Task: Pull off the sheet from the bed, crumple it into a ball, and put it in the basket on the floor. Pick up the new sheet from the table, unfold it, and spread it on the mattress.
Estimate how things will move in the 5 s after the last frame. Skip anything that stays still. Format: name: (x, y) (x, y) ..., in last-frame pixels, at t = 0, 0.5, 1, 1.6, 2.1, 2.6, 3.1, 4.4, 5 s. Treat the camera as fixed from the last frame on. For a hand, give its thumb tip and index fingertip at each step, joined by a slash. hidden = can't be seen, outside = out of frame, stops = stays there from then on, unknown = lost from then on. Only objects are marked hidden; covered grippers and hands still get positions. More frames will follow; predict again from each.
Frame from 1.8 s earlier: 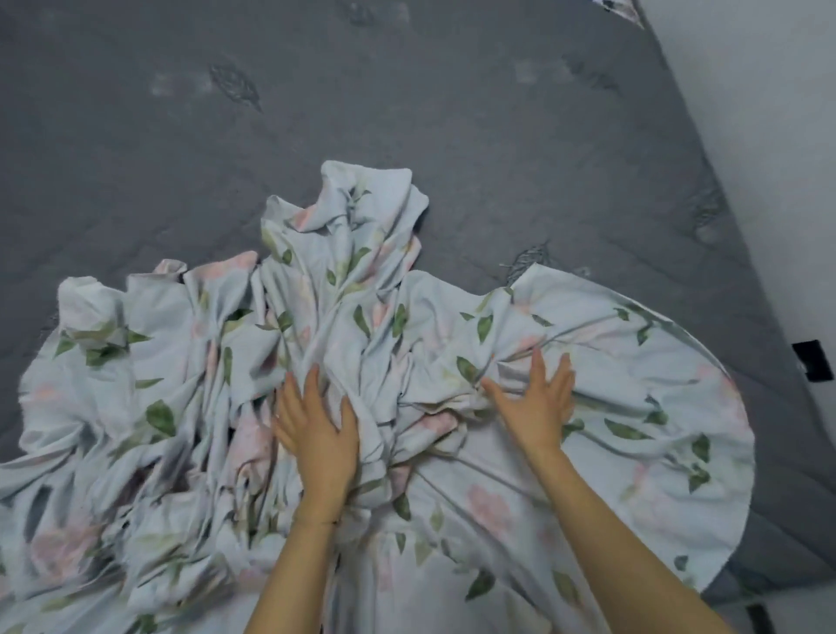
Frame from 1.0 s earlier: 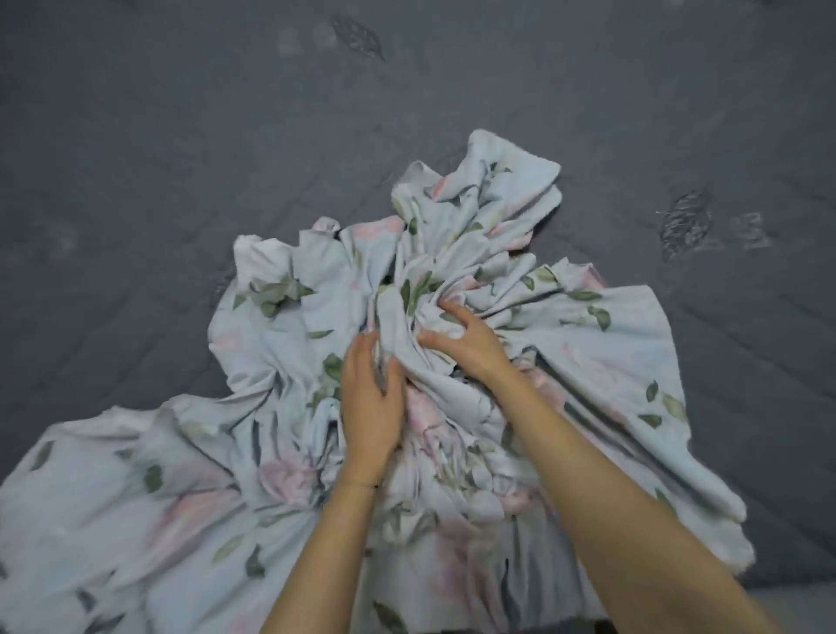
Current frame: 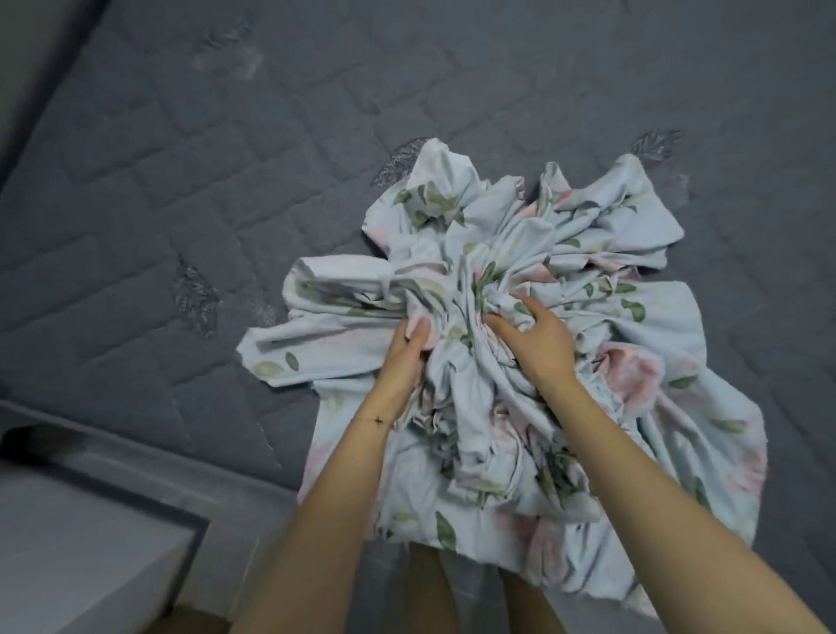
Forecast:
light blue floral sheet: (490, 366) (499, 365) (513, 322) (497, 304) outside outside outside outside outside
left hand: (434, 320)/(423, 317) (425, 327)/(438, 336) (550, 237)/(499, 194) (649, 353)/(421, 225) unknown
right hand: (488, 312)/(517, 293) (552, 348)/(601, 343) (616, 270)/(625, 272) outside unknown

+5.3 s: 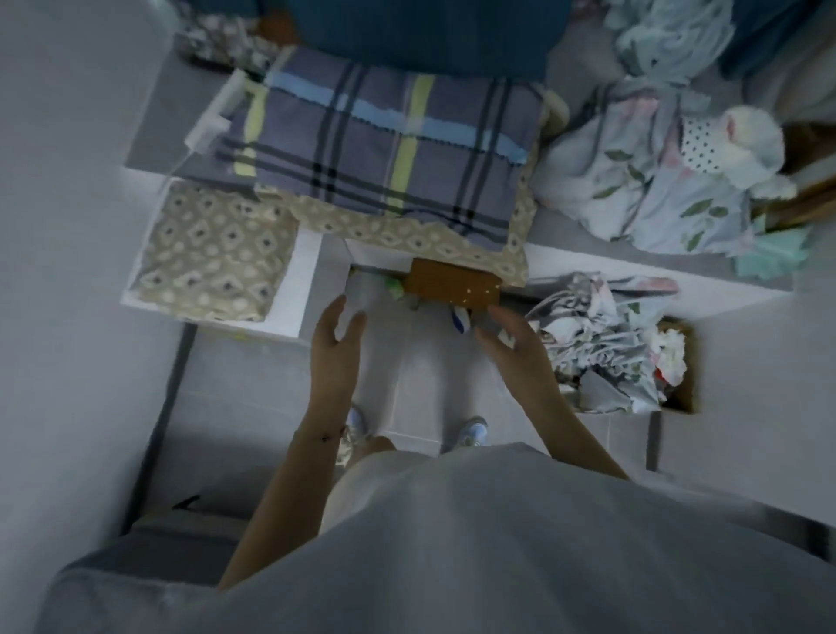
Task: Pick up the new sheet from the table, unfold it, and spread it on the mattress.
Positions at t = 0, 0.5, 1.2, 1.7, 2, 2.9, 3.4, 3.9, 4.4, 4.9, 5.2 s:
beige diamond-patterned sheet: (216, 252) (216, 252) (216, 252) (216, 249) (204, 255) (268, 405) outside outside outside outside outside
left hand: (361, 311)/(342, 294) (73, 332)/(62, 315) (53, 225)/(75, 234) (158, 253)/(156, 256) (151, 262)/(150, 265) (197, 350)/(218, 316) (479, 618)/(515, 592) outside outside outside outside
right hand: (475, 328)/(483, 318) (222, 302)/(246, 275) (173, 225)/(200, 215) (227, 273)/(268, 280) (224, 275)/(234, 283) (261, 505)/(278, 512) outside outside outside outside outside

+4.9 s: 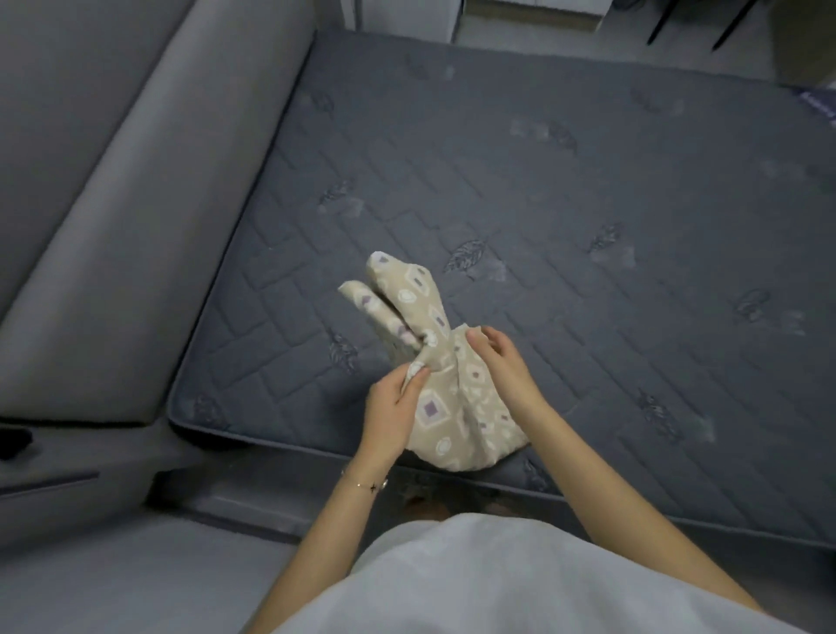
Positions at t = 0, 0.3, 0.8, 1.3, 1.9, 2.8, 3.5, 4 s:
beige diamond-patterned sheet: (438, 373) (479, 365) (708, 297) outside (729, 298) (644, 299) (588, 335) (585, 343)
left hand: (424, 370)/(436, 380) (469, 344)/(480, 358) (690, 258)/(711, 267) (683, 193)/(650, 188) (698, 239)/(683, 255) (547, 210)/(553, 233) (454, 300)/(468, 307) (560, 357)/(544, 370)
right hand: (466, 330)/(480, 326) (474, 311)/(475, 320) (763, 240)/(743, 267) outside (730, 284)/(731, 283) (618, 291)/(627, 300) (605, 379)/(617, 382) (595, 402)/(614, 408)

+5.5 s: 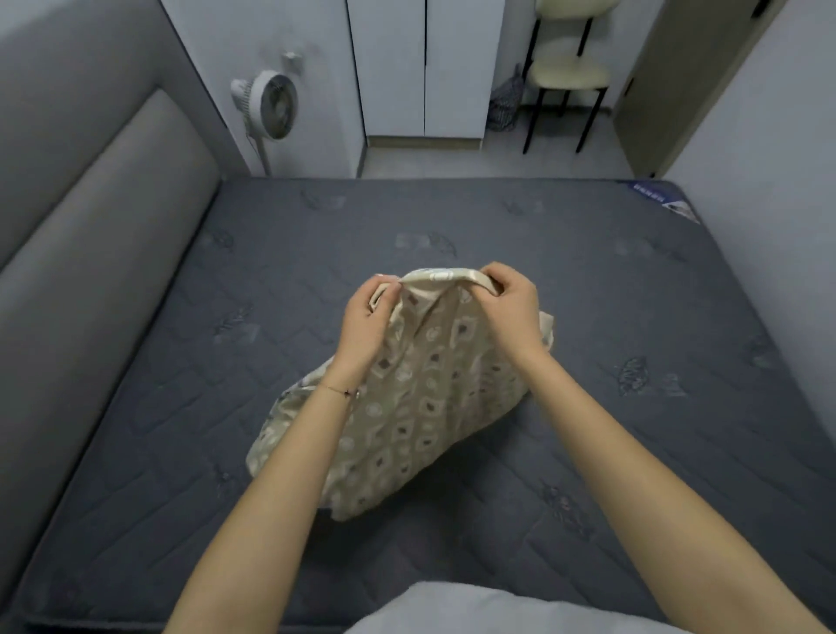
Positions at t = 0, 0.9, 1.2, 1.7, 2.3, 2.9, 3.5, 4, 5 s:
beige diamond-patterned sheet: (411, 386) (454, 316) (456, 294) (410, 396) (424, 420) (436, 413) (432, 415) (448, 411) (406, 315)
left hand: (398, 286)/(403, 304) (308, 131)/(325, 150) (280, 103)/(292, 104) (323, 214)/(345, 226) (346, 278)/(348, 268) (317, 282)/(312, 273) (332, 273)/(328, 268) (365, 298)/(379, 319) (135, 184)/(153, 172)
right hand: (469, 282)/(479, 299) (547, 153)/(582, 180) outside/(563, 42) (367, 255)/(367, 271) (427, 267)/(423, 294) (503, 285)/(496, 297) (402, 294)/(441, 310) (463, 306)/(472, 293) (523, 115)/(525, 121)

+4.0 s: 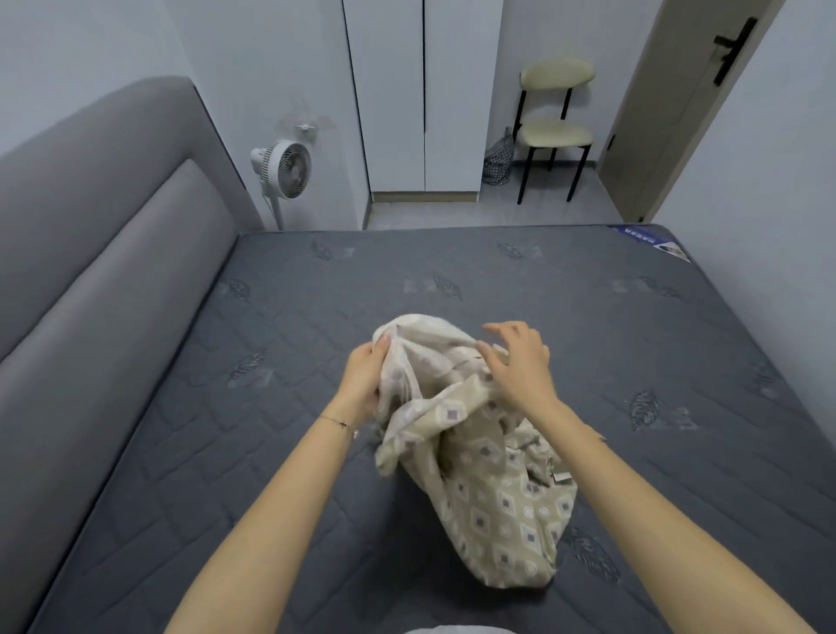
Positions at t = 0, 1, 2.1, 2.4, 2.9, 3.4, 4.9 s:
beige diamond-patterned sheet: (470, 444) (431, 350) (419, 429) (409, 415) (403, 393) (417, 410) (438, 401)
left hand: (388, 338)/(401, 357) (191, 242)/(206, 232) (388, 340)/(381, 368) (339, 312)/(345, 338) (371, 329)/(342, 293) (422, 302)/(416, 318) (399, 362)/(407, 372)
right hand: (479, 343)/(486, 331) (529, 178)/(531, 184) (422, 360)/(430, 334) (435, 396)/(433, 409) (454, 290)/(460, 309) (442, 342)/(458, 343) (485, 238)/(489, 273)

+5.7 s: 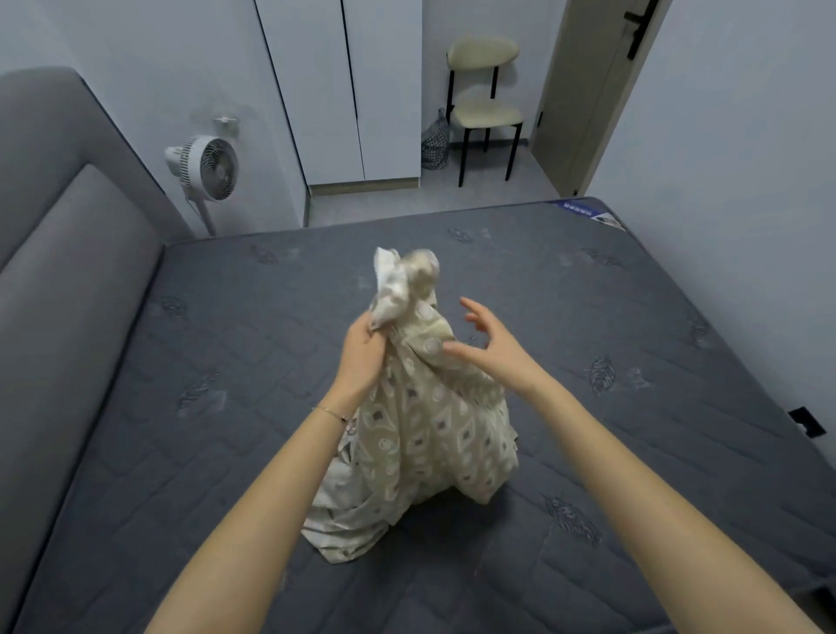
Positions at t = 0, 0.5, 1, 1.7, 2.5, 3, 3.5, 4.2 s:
beige diamond-patterned sheet: (418, 418) (374, 385) (399, 325) (498, 190) (414, 348) (315, 381) (366, 422) (327, 434)
left hand: (388, 321)/(404, 315) (254, 271)/(273, 269) (277, 208)/(278, 204) outside (343, 194)/(347, 194) (46, 149)/(84, 155) (364, 308)/(355, 277) (238, 336)/(226, 317)
right hand: (440, 343)/(458, 302) (447, 347)/(441, 351) (441, 128)/(444, 132) outside (381, 192)/(398, 179) (409, 379)/(399, 385) (334, 271)/(334, 265) (384, 413)/(377, 419)

